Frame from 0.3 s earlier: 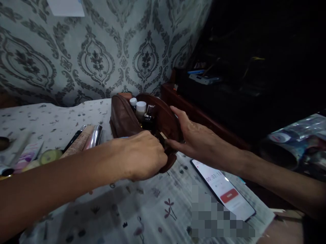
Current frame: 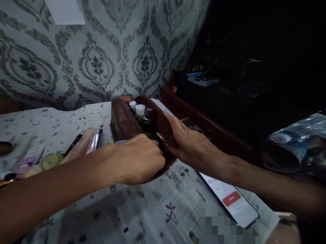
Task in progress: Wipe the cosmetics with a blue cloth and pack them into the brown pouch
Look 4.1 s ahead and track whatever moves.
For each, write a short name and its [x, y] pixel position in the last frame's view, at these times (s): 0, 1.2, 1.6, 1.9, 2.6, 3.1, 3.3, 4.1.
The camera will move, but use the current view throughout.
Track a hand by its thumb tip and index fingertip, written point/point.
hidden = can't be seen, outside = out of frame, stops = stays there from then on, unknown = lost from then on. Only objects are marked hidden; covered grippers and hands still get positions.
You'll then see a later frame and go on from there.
blue cloth: [120, 142] [120, 158] [119, 181] [110, 204] [101, 213] outside outside [27, 203]
brown leather pouch: [145, 134] [151, 136] [151, 139] [147, 141] [143, 140] [140, 146] stops
left hand: [151, 164]/[150, 170] [139, 185]/[156, 170] [129, 211]/[149, 191] outside/[125, 223] [93, 243]/[102, 233] [56, 238]/[70, 223] [52, 227]/[63, 217] [35, 198]/[29, 189]
right hand: [170, 143]/[162, 111] [187, 179]/[175, 184] [185, 180]/[171, 176] [166, 176]/[161, 173] [154, 167]/[151, 162] outside/[89, 237] [57, 232]/[63, 219] [57, 220]/[56, 214]

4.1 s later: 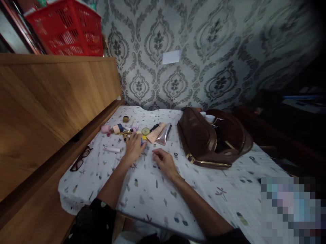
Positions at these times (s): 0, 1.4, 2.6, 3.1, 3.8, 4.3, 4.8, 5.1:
blue cloth: [142, 142] [149, 153] [151, 150] [147, 148] [157, 157] [204, 144] [206, 152] [208, 157]
jar with yellow lid: [144, 138] [154, 155] [159, 149] [155, 149] [165, 149] [222, 147] [235, 139] [227, 151]
left hand: [145, 142]/[144, 137] [149, 139]/[149, 146] [157, 144]/[155, 142] [153, 140]/[150, 140] [163, 145]/[159, 149] [211, 140]/[212, 142] [205, 157]/[223, 158] [199, 160]/[229, 160]
right hand: [154, 155]/[151, 153] [148, 162]/[150, 151] [158, 154]/[158, 144] [156, 156]/[157, 144] [163, 153]/[166, 143] [225, 154]/[226, 137] [237, 142]/[232, 132] [229, 153]/[230, 151]

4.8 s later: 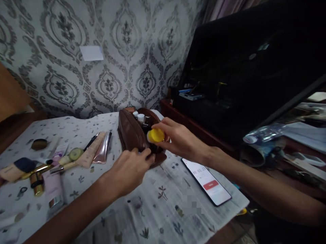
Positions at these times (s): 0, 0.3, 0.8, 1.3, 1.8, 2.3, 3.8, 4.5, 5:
blue cloth: [137, 160] [141, 162] [143, 166] [144, 164] [144, 163] [144, 163] [130, 157] hidden hidden
jar with yellow lid: [155, 136] [155, 147] [149, 152] [151, 149] stops
left hand: [138, 165]/[152, 158] [134, 170]/[156, 158] [134, 171]/[156, 160] [137, 172]/[154, 158] [137, 170]/[154, 157] [136, 170]/[154, 156] [132, 165]/[146, 156] [130, 168]/[146, 156] [133, 171]/[147, 157]
right hand: [155, 141]/[150, 132] [156, 150]/[156, 149] [151, 152]/[151, 151] [156, 141]/[154, 140] [157, 146]/[155, 140] [157, 141]/[152, 136] [157, 144]/[154, 147] [149, 140]/[149, 140] [149, 154]/[151, 154]

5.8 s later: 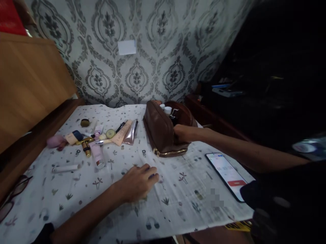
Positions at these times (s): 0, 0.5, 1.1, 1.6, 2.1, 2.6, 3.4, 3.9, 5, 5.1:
blue cloth: [151, 176] [149, 176] [139, 171] [115, 159] hidden hidden [121, 155] [119, 157] [123, 147] [121, 145]
small green jar with dark lid: [110, 134] [110, 134] [110, 134] [110, 134] [110, 134] [112, 133] [129, 145] [127, 149] [135, 147] [135, 147]
left hand: [148, 185]/[156, 179] [145, 186]/[154, 181] [140, 177]/[147, 173] [115, 155]/[121, 149] [105, 135]/[105, 133] [108, 136]/[115, 132] [124, 154]/[126, 144] [121, 154]/[123, 147] [125, 150]/[123, 145] [124, 145]/[123, 144]
right hand: [176, 141]/[169, 140] [178, 139]/[173, 141] [155, 174]/[162, 179] [124, 168]/[122, 167] [119, 164]/[116, 167] [119, 165]/[115, 165] [128, 148]/[126, 144] [121, 154]/[125, 145] [133, 152]/[133, 145] [134, 151]/[133, 144]

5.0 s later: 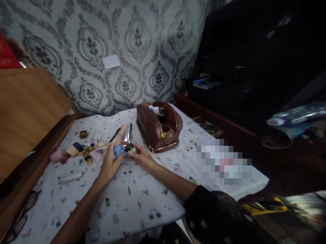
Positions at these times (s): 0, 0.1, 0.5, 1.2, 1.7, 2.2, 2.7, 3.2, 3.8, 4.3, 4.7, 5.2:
blue cloth: [119, 150] [117, 149] [125, 153] [124, 155] [122, 159] stops
small green jar with dark lid: [130, 148] [130, 149] [132, 152] [131, 158] [129, 153] [130, 153] [130, 152] stops
left hand: [121, 153]/[119, 149] [120, 148]/[119, 148] [127, 153]/[129, 145] [126, 151]/[128, 150] [122, 149]/[127, 145] [127, 151]/[129, 146] [125, 149]/[128, 149] [126, 151]/[128, 146] stops
right hand: [128, 152]/[128, 147] [128, 152]/[129, 146] [127, 159]/[129, 149] [127, 164]/[126, 154] [126, 159]/[130, 149] [129, 160]/[130, 148] [128, 161]/[127, 147] [127, 155]/[129, 147] [130, 150]/[131, 148] [128, 153]/[130, 147] stops

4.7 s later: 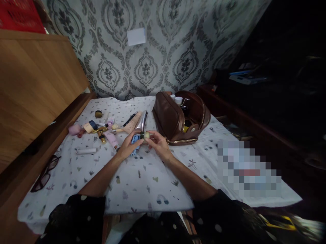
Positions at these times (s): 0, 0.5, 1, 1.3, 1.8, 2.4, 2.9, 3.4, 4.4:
left hand: [144, 139]/[142, 133] [143, 138]/[141, 133] [142, 138]/[141, 132] [140, 136]/[139, 132] [148, 146]/[145, 133] [142, 139]/[143, 134] [137, 134]/[143, 136] stops
right hand: [145, 138]/[146, 133] [144, 140]/[146, 134] [145, 138]/[145, 136] [141, 145]/[144, 136] [145, 140]/[143, 138] [144, 140]/[146, 138] [144, 140]/[145, 137] [143, 142]/[143, 137] [146, 141]/[146, 134]

